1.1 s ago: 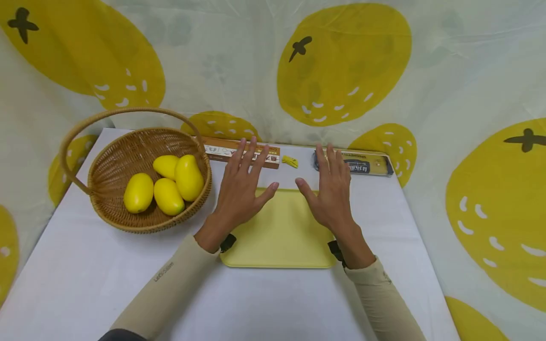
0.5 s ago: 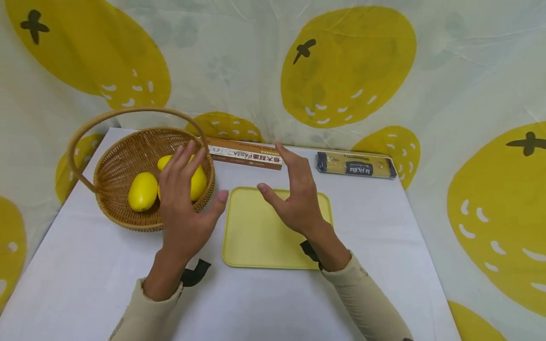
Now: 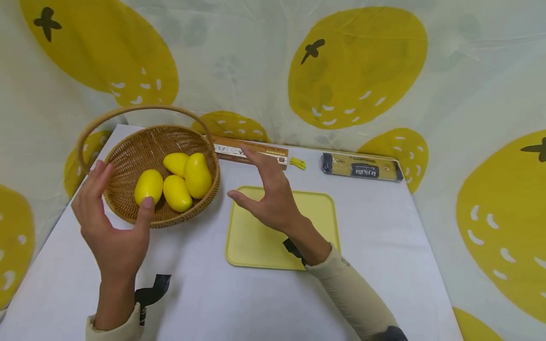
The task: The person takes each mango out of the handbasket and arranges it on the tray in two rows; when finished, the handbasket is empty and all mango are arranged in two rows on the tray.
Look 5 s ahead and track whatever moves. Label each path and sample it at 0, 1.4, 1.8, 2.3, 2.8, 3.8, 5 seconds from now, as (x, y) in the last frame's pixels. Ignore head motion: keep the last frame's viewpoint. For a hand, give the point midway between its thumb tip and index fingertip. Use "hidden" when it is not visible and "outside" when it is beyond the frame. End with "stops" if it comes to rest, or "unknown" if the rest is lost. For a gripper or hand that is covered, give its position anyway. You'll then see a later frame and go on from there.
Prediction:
yellow mango: (198, 175) (198, 175) (196, 179) (196, 177) (195, 181) (197, 177) (240, 168)
left hand: (134, 183) (127, 200) (133, 201) (139, 202) stops
right hand: (241, 172) (191, 174) (192, 172) (194, 174) (195, 177) (197, 174) (254, 161)

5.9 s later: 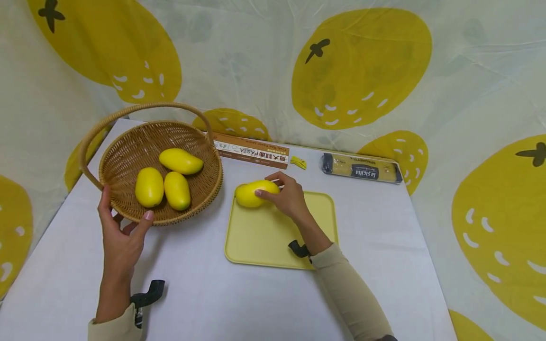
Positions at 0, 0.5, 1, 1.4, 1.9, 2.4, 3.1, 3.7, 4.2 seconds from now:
right hand: (267, 186) (268, 188) (268, 192) (265, 191) (256, 170) (204, 163) (172, 153) (173, 152) (176, 158)

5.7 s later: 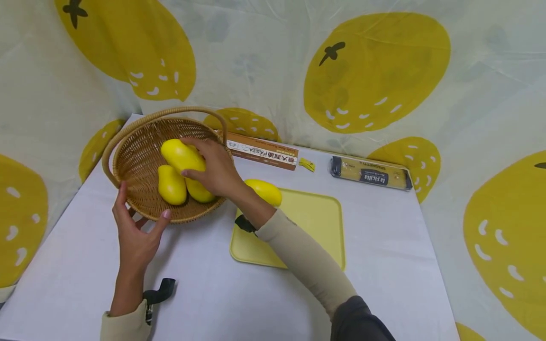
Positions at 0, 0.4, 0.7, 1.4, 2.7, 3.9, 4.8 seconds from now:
yellow mango: (183, 157) (194, 163) (204, 166) (233, 175) (301, 192) (308, 201) (308, 199)
right hand: (185, 155) (196, 161) (205, 165) (238, 174) (307, 190) (315, 200) (303, 183)

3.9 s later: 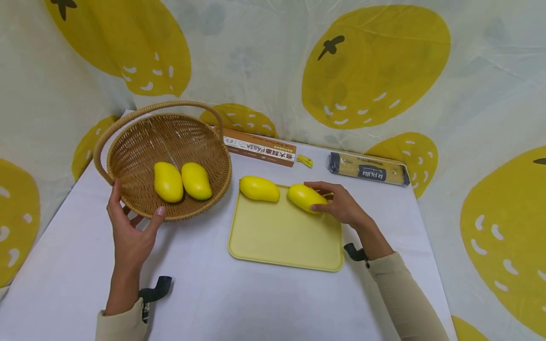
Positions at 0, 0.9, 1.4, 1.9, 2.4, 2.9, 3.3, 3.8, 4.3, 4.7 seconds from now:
right hand: (313, 196) (301, 180) (263, 175) (222, 177) (190, 174) (177, 171) (180, 171) (188, 176) (186, 174) (182, 175)

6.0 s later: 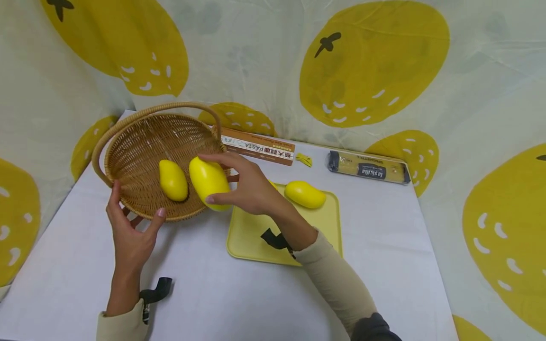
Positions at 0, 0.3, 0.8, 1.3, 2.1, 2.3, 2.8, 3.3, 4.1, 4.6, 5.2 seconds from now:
yellow mango: (210, 183) (223, 187) (242, 194) (251, 202) (251, 213) stops
right hand: (207, 179) (221, 183) (242, 189) (252, 198) (249, 213) (247, 215) (246, 217) (243, 207) (205, 190) (180, 176) (168, 168)

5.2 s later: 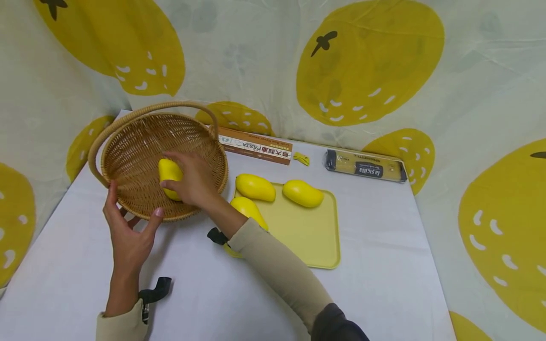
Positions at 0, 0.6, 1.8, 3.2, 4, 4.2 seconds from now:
yellow mango: (171, 178) (171, 179) (161, 175) (219, 186) (272, 195) (283, 199)
right hand: (164, 168) (168, 168) (157, 168) (223, 180) (280, 190) (290, 196)

